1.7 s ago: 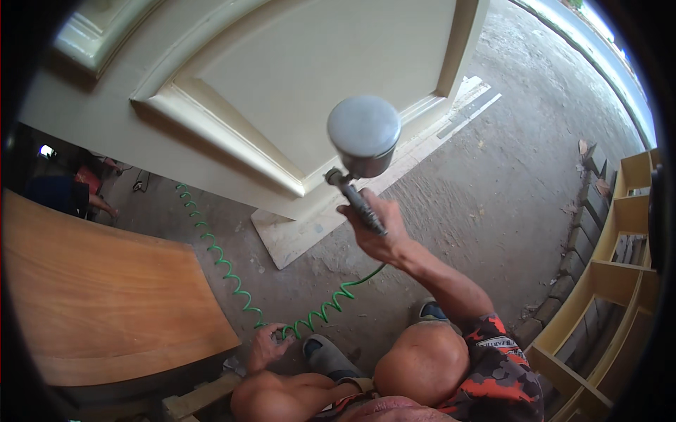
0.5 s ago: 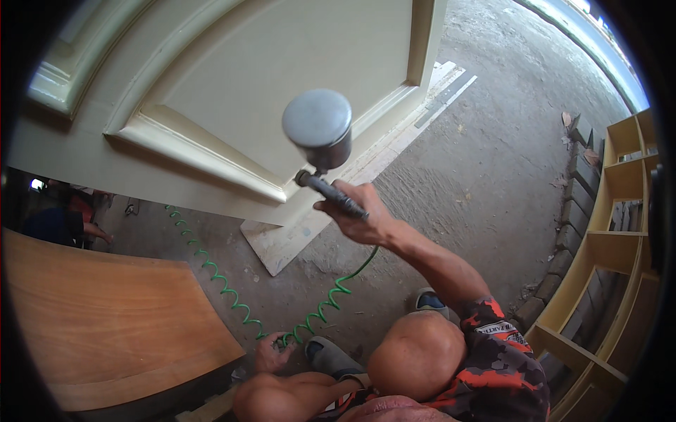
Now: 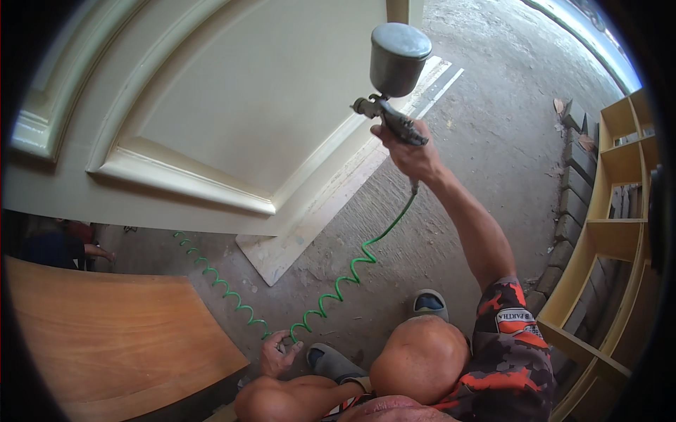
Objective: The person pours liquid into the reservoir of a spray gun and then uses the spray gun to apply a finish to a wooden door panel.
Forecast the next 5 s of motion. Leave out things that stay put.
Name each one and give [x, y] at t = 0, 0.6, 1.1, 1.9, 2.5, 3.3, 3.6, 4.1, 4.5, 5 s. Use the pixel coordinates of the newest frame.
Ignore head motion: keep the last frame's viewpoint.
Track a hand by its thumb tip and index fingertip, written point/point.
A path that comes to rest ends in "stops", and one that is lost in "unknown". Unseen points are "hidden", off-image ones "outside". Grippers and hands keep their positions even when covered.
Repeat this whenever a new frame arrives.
metal spray gun with cup: [394, 89] [453, 55] [472, 37] [438, 70] [361, 140] [254, 256] [253, 255] [336, 159] [386, 109] [446, 69]
green coiled air hose: [285, 337] [301, 322] [307, 314] [297, 322] [286, 340] [273, 350] [277, 350] [280, 342] [288, 332] [301, 313]
left hand: [301, 346]/[292, 336] [310, 341]/[303, 327] [313, 338]/[309, 322] [310, 341]/[303, 327] [295, 348]/[287, 338] [287, 354]/[279, 346] [288, 355]/[281, 347] [292, 351]/[284, 342] [300, 344]/[292, 332] [309, 331]/[301, 315]
right hand: [370, 129]/[381, 135] [435, 75]/[442, 89] [454, 46]/[463, 67] [415, 96]/[425, 107] [339, 183]/[358, 187] [269, 290]/[276, 280] [268, 292]/[279, 280] [316, 209]/[336, 209] [363, 149]/[375, 155] [427, 90]/[437, 107]

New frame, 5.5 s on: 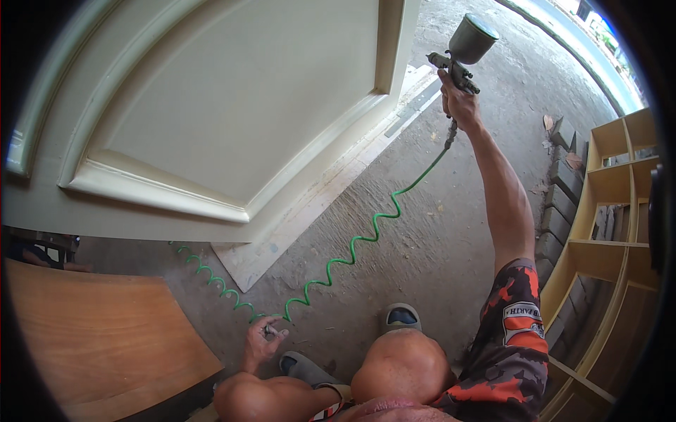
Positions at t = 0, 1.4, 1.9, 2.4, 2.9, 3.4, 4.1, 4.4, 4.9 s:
metal spray gun with cup: [461, 61] [384, 128] [304, 201] [240, 256] [265, 228] [336, 158] [419, 98] [444, 79] [466, 64]
green coiled air hose: [280, 318] [264, 334] [252, 346] [253, 352] [255, 351] [257, 345] [270, 331] [278, 325] [284, 318]
left hand: [286, 334]/[280, 318] [276, 347]/[268, 335] [267, 354]/[258, 343] [268, 359]/[259, 347] [268, 358]/[259, 348] [268, 355]/[260, 343] [278, 346]/[270, 330] [284, 341]/[277, 324] [291, 336]/[284, 318]
right hand: [439, 73]/[445, 92] [355, 165]/[367, 170] [282, 244]/[300, 243] [242, 293]/[257, 288] [262, 273]/[278, 268] [316, 203]/[329, 206] [394, 124]/[402, 138] [422, 99]/[429, 114] [445, 72]/[452, 93]

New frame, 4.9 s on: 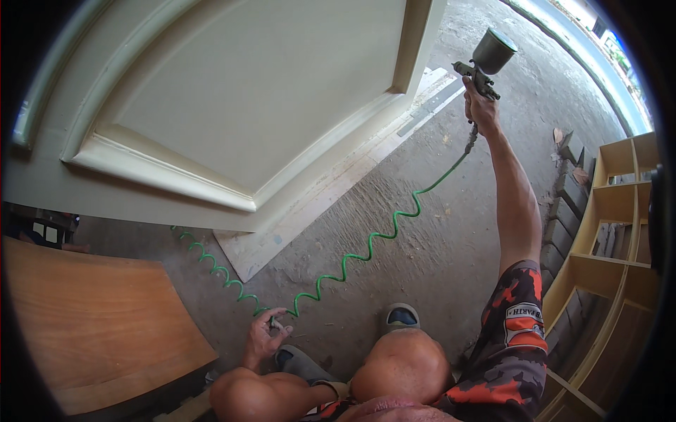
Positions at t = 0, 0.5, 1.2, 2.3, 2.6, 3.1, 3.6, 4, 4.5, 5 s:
metal spray gun with cup: [484, 71] [469, 86] [389, 139] [244, 249] [295, 206] [377, 143] [438, 101] [468, 79] [485, 72] [456, 92]
green coiled air hose: [283, 311] [276, 314] [262, 332] [250, 346] [250, 344] [255, 335] [268, 323] [283, 311] [287, 309] [278, 316]
left hand: [290, 330]/[283, 312] [287, 333]/[280, 314] [272, 343]/[263, 328] [260, 352]/[252, 340] [261, 350]/[253, 338] [266, 345]/[258, 331] [275, 336]/[268, 319] [288, 327]/[280, 308] [293, 326]/[286, 306] [287, 331]/[279, 312]
right hand: [463, 77]/[468, 98] [445, 102]/[448, 119] [354, 175]/[366, 185] [248, 288]/[261, 282] [276, 249]/[296, 250] [348, 182]/[358, 182] [413, 125]/[420, 139] [447, 95]/[452, 110] [462, 80]/[465, 97] [432, 112]/[436, 128]

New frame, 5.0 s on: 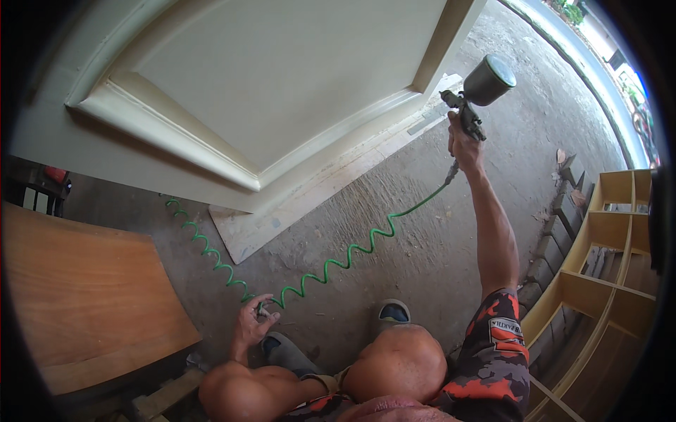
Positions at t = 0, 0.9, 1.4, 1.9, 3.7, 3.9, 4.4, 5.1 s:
metal spray gun with cup: [475, 99] [343, 178] [255, 236] [274, 223] [488, 88] [496, 86] [477, 99] [387, 146]
green coiled air hose: [269, 301] [241, 323] [235, 329] [238, 328] [286, 287] [289, 289] [278, 293] [249, 312]
left hand: [277, 317]/[270, 297] [253, 332]/[245, 317] [249, 336]/[240, 321] [249, 336]/[241, 321] [291, 306]/[286, 284] [292, 308]/[288, 286] [284, 311]/[279, 290] [258, 323]/[251, 308]
right hand: [449, 115]/[451, 131] [307, 214]/[324, 220] [249, 270]/[263, 265] [264, 261]/[280, 257] [466, 101]/[469, 117] [474, 94]/[475, 111] [452, 112]/[454, 128] [354, 174]/[363, 181]

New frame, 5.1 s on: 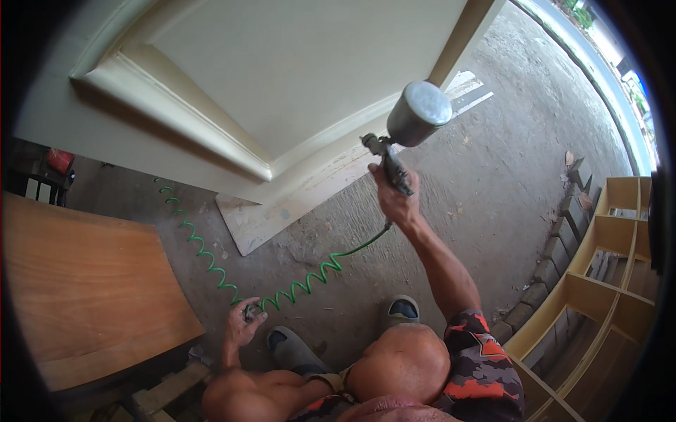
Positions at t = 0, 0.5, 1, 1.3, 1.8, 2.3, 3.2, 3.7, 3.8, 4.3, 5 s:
metal spray gun with cup: [405, 138] [312, 193] [260, 230] [325, 179] [417, 128] [478, 104] [507, 92] [461, 104] [445, 110] [355, 163] [259, 225]
green coiled air hose: [256, 305] [243, 316] [239, 320] [244, 316] [255, 309] [270, 297] [286, 291] [272, 298] [268, 300] [249, 312] [244, 320]
left hand: [264, 317]/[258, 301] [255, 323]/[248, 308] [252, 328]/[244, 313] [255, 324]/[248, 310] [261, 320]/[255, 304] [276, 311]/[270, 292] [292, 305]/[284, 287] [280, 311]/[271, 292] [277, 312]/[267, 294] [263, 321]/[254, 307] [257, 328]/[247, 313]
right hand: [371, 166]/[380, 174] [286, 229]/[303, 232] [262, 263]/[269, 254] [302, 219]/[319, 222] [386, 155]/[392, 161] [452, 119]/[456, 134] [481, 97]/[480, 114] [432, 123]/[437, 137] [417, 132]/[424, 146] [325, 196]/[343, 204] [263, 262]/[273, 253]

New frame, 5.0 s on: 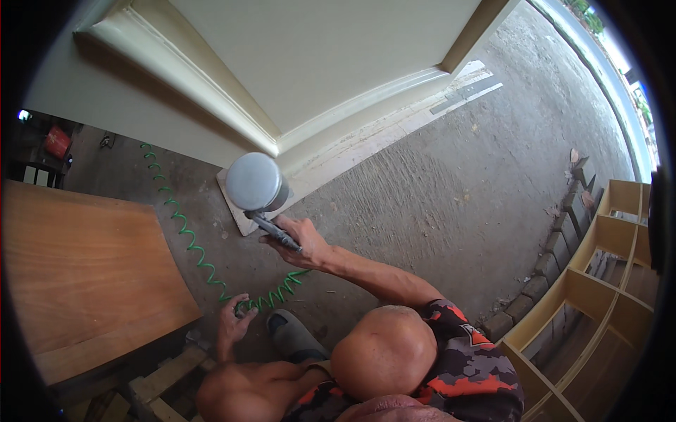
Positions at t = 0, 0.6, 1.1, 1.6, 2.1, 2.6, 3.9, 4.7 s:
metal spray gun with cup: [261, 204] [377, 129] [446, 100] [500, 91] [515, 83] [491, 97] [263, 199] [380, 132]
green coiled air hose: [242, 304] [252, 301] [256, 295] [277, 285] [283, 279] [272, 285] [233, 312] [241, 309]
left hand: [254, 312]/[245, 297] [259, 311]/[251, 294] [265, 304]/[256, 290] [280, 297]/[276, 282] [286, 289]/[283, 275] [277, 294]/[273, 280] [239, 319]/[236, 306] [247, 314]/[245, 301]
right hand: [264, 242]/[274, 233] [348, 163]/[361, 169] [418, 122]/[423, 133] [477, 99]/[479, 114] [493, 82]/[494, 100] [466, 105]/[466, 122] [261, 234]/[273, 230] [348, 167]/[360, 169]

